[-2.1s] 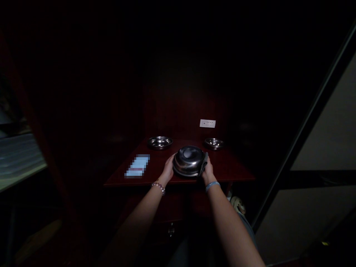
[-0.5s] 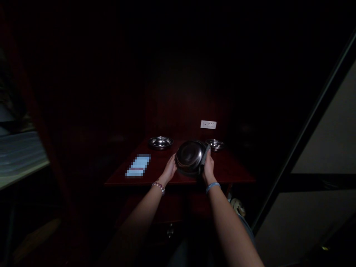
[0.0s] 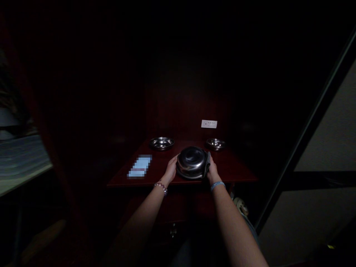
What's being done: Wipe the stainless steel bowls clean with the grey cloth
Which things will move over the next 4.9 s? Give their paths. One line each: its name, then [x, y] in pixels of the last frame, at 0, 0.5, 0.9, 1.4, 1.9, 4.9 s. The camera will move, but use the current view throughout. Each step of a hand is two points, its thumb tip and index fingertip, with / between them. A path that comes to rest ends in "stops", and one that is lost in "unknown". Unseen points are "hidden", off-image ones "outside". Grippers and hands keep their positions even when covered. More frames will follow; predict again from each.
large stainless steel bowl: [192, 162] [198, 158] [192, 157] [191, 160] [193, 160] [190, 160]
right hand: [208, 153]/[203, 156] [217, 156]/[209, 156] [208, 155]/[202, 157] [209, 153]/[203, 155] [211, 154]/[204, 157] unknown

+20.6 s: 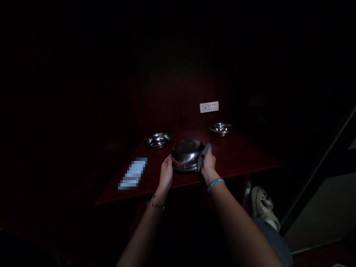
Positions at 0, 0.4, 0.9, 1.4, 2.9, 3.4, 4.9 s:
large stainless steel bowl: [188, 156] [190, 153] [194, 153] [196, 155] [191, 153] [191, 153] [193, 163]
grey cloth: [203, 156] [206, 153] [211, 154] [214, 156] [209, 153] [208, 155] [215, 157]
right hand: [209, 147]/[202, 149] [210, 143]/[205, 148] [215, 143]/[210, 148] [216, 144]/[212, 153] [212, 143]/[205, 144] [210, 143]/[202, 144] [206, 143]/[204, 149]

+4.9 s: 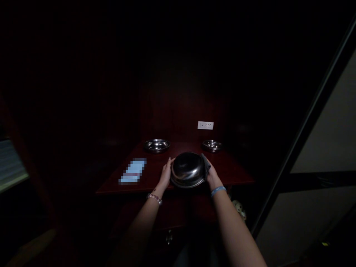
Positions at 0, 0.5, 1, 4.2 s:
large stainless steel bowl: [188, 170] [187, 160] [185, 166] [188, 162]

